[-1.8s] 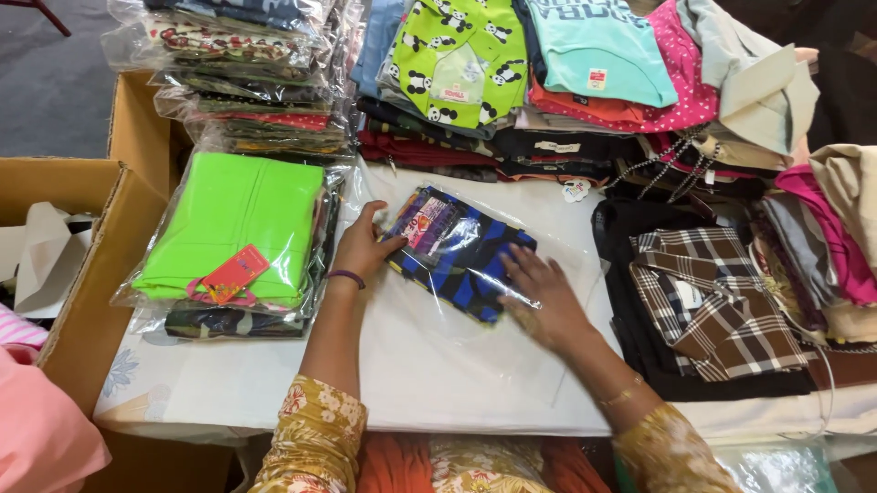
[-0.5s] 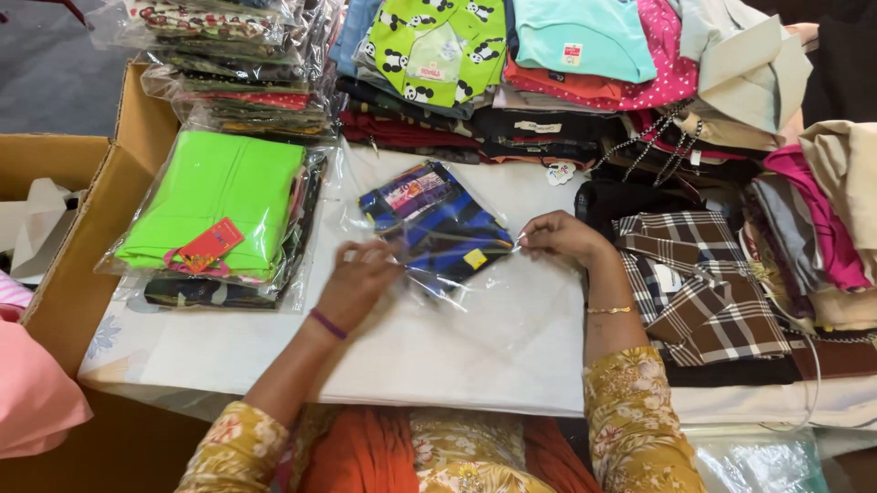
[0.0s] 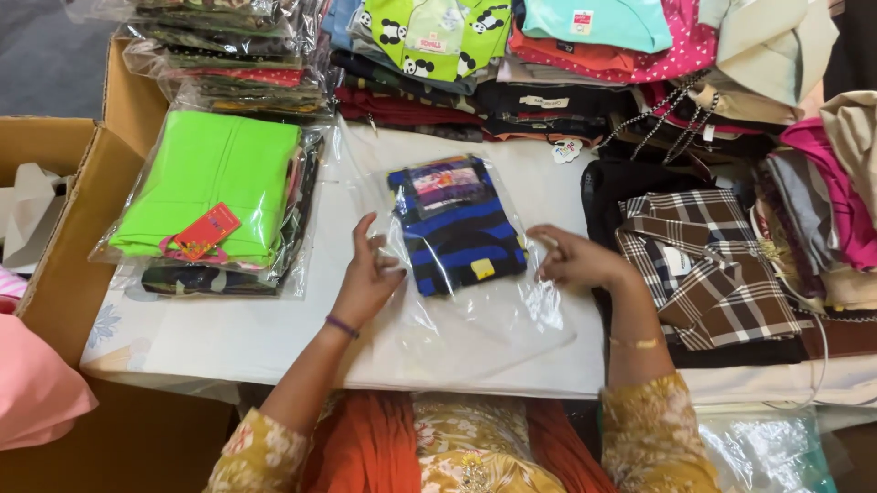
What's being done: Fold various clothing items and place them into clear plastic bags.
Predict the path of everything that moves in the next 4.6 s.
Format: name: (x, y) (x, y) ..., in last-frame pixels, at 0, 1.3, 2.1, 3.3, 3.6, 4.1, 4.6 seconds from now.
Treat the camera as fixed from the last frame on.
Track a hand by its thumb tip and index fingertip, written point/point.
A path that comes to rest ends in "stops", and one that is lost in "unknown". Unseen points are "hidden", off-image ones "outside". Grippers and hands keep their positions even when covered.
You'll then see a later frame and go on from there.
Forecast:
blue striped clothes in a clear plastic bag: (456, 226) (457, 203) (467, 229) (468, 243) (468, 236) (456, 228) (433, 238)
left hand: (401, 269)/(370, 217) (383, 274)/(383, 233) (380, 289)/(383, 275) (429, 214)/(408, 173) (433, 316)/(455, 268) (418, 282)/(434, 256) (421, 280)/(421, 270)
right hand: (539, 273)/(525, 233) (525, 263)/(520, 236) (539, 293)/(535, 285) (501, 211)/(525, 182) (485, 277)/(490, 213) (475, 284)/(455, 253) (438, 296)/(434, 262)

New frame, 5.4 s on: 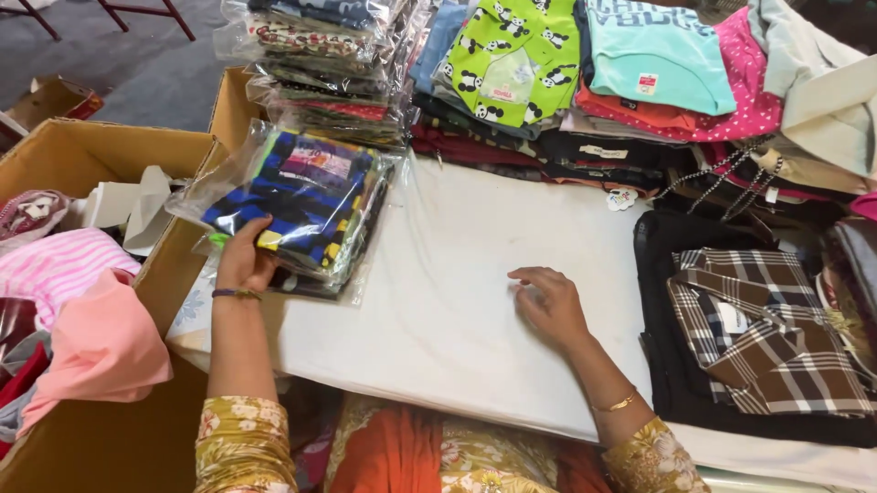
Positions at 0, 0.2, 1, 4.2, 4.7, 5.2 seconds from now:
clear plastic bag: hidden hidden hidden outside (635, 238) (509, 194)
left hand: (266, 215)/(273, 213) (270, 202)/(240, 191) (320, 167)/(302, 129) (539, 249)/(541, 200) (557, 306)/(557, 202) (539, 223)/(509, 172)
right hand: (522, 293)/(512, 276) (513, 295)/(509, 280) (459, 316)/(456, 284) outside (670, 187)/(660, 182) (532, 264)/(524, 191)

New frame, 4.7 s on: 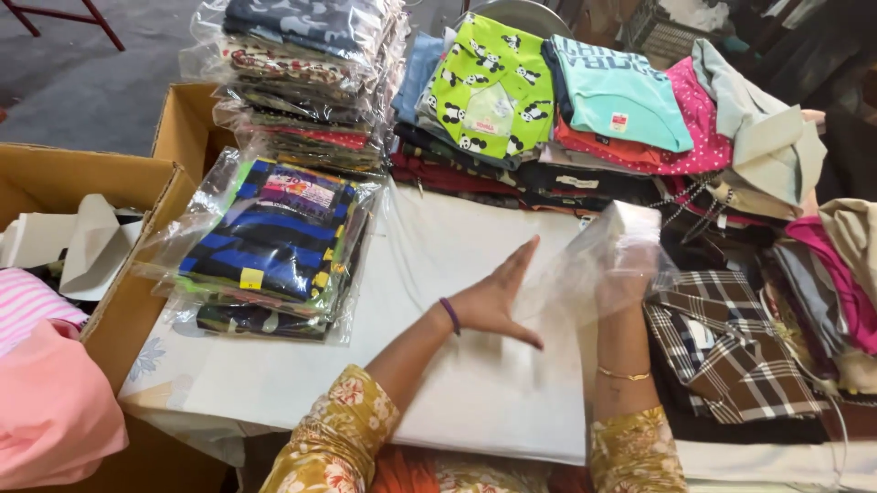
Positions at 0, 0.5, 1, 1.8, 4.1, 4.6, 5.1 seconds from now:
teal, navy and coral folded shirts: (619, 103) (619, 103) (619, 103) (619, 103) hidden (559, 244) (525, 243)
clear plastic bag: (603, 267) (491, 223) (506, 223) (496, 260) (468, 239) stops
left hand: (542, 342)/(537, 238) (516, 255)/(484, 204) (432, 215)/(430, 218) (433, 217)/(437, 178) unknown
right hand: (633, 220)/(624, 213) (520, 303)/(503, 225) (577, 243)/(585, 220) (501, 274)/(498, 255) (513, 241)/(510, 219) (555, 249)/(534, 231) (546, 229)/(517, 228)

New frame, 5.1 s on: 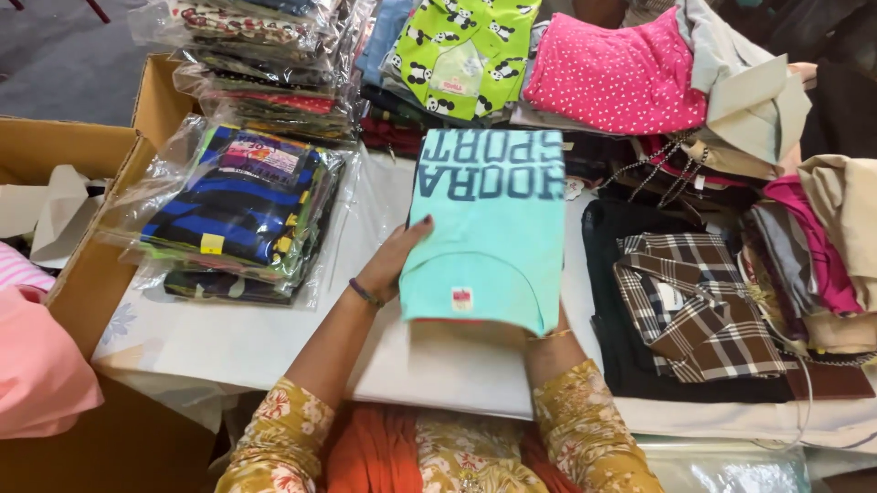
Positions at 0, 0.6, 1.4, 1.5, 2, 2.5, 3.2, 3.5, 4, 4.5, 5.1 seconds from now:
teal, navy and coral folded shirts: (486, 230) (464, 253) (505, 251) (503, 251) (498, 255) (547, 237) (513, 358) (507, 351) (497, 337) (513, 270) (459, 278)
clear plastic bag: (377, 219) (377, 219) (404, 263) (404, 271) (395, 252) (368, 251) (391, 233) (401, 236) (388, 242) (498, 243) (454, 281)
left hand: (424, 224)/(444, 224) (463, 296)/(451, 263) (386, 292)/(372, 273) (378, 295)/(386, 282) (377, 249)/(401, 238) (346, 269)/(349, 254) (418, 272)/(427, 259) (436, 280)/(448, 270) (476, 294)/(485, 279) (556, 412)/(568, 370) (463, 414)/(479, 397)
right hand: (515, 216)/(488, 215) (448, 258)/(467, 246) (493, 263)/(508, 235) (490, 265)/(503, 237) (488, 270)/(505, 237) (527, 258)/(555, 229) (516, 394)/(505, 353) (512, 377)/(516, 338) (494, 356)/(497, 318) (509, 312)/(510, 283) (471, 293)/(478, 253)

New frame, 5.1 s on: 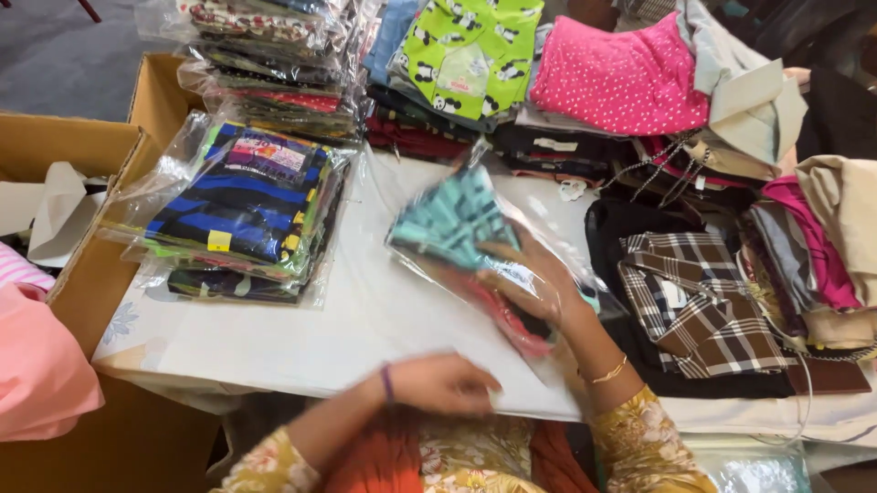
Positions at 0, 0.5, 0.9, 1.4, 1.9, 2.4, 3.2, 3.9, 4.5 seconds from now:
teal, navy and coral folded shirts: (482, 257) (487, 264) (479, 254) (468, 254) (463, 254) (447, 238) (457, 262) (417, 251) (238, 183)
clear plastic bag: (482, 257) (488, 265) (483, 256) (473, 259) (469, 262) (458, 249) (462, 269) (417, 269) (236, 197)
left hand: (487, 390)/(500, 375) (405, 200)/(394, 208) (405, 213)/(397, 215) (396, 207)/(389, 202) (398, 207)/(385, 197) (473, 294)/(478, 248) (390, 334)/(389, 294) (353, 292)/(350, 238) (170, 204)/(175, 156)
right hand: (492, 274)/(498, 235) (495, 291)/(480, 284) (469, 274)/(458, 242) (485, 334)/(461, 314) (492, 308)/(497, 251) (497, 301)/(507, 261) (561, 312)/(557, 306) (486, 292)/(481, 249) (295, 251)/(314, 205)

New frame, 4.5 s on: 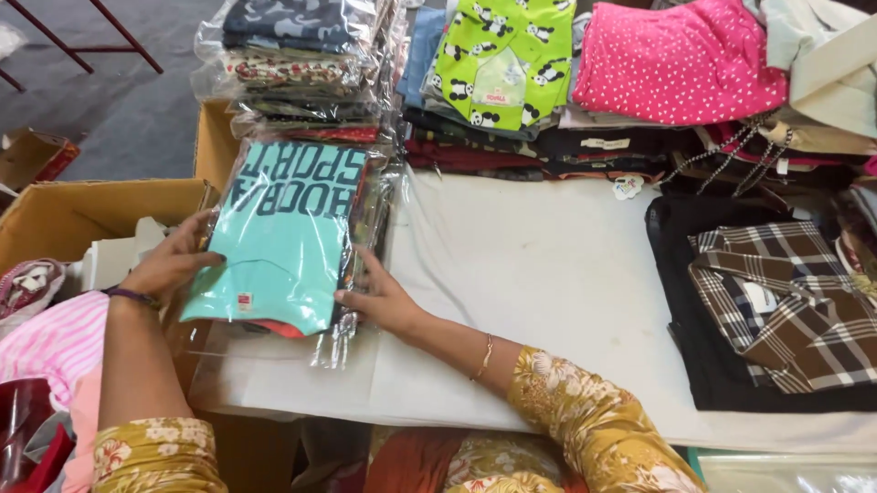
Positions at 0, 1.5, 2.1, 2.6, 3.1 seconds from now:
teal, navy and coral folded shirts: (278, 236) (256, 256) stops
clear plastic bag: (278, 249) (256, 263) stops
pink polka-dot garment: (677, 62) (677, 58) (682, 82) (518, 277) (519, 277)
left hand: (221, 261)/(221, 214) (594, 348)/(601, 323) (536, 259)/(500, 205) (439, 208)/(468, 220) (467, 241)/(438, 205)
right hand: (337, 298)/(352, 247) (650, 94)/(650, 82) (724, 84)/(766, 52) (521, 220)/(532, 181) (567, 257)/(612, 225)

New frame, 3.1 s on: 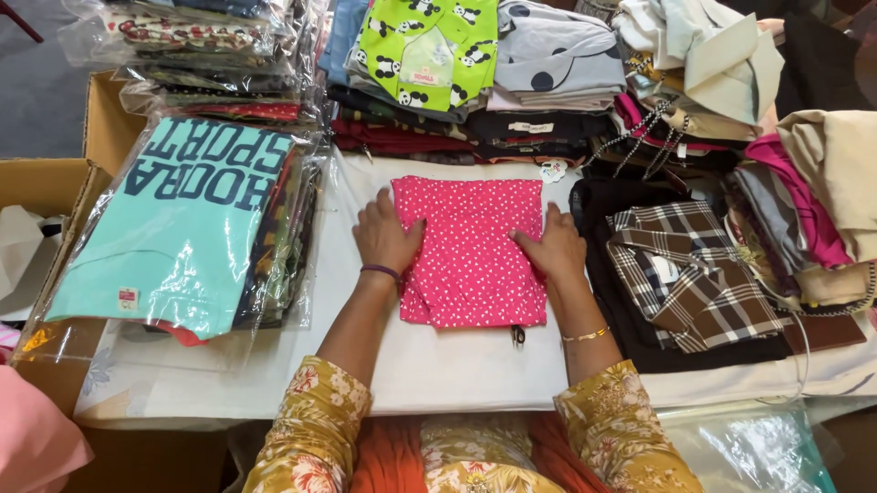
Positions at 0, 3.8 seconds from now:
left hand: (418, 219)/(389, 182) (453, 248)/(452, 204)
right hand: (514, 234)/(555, 203) outside

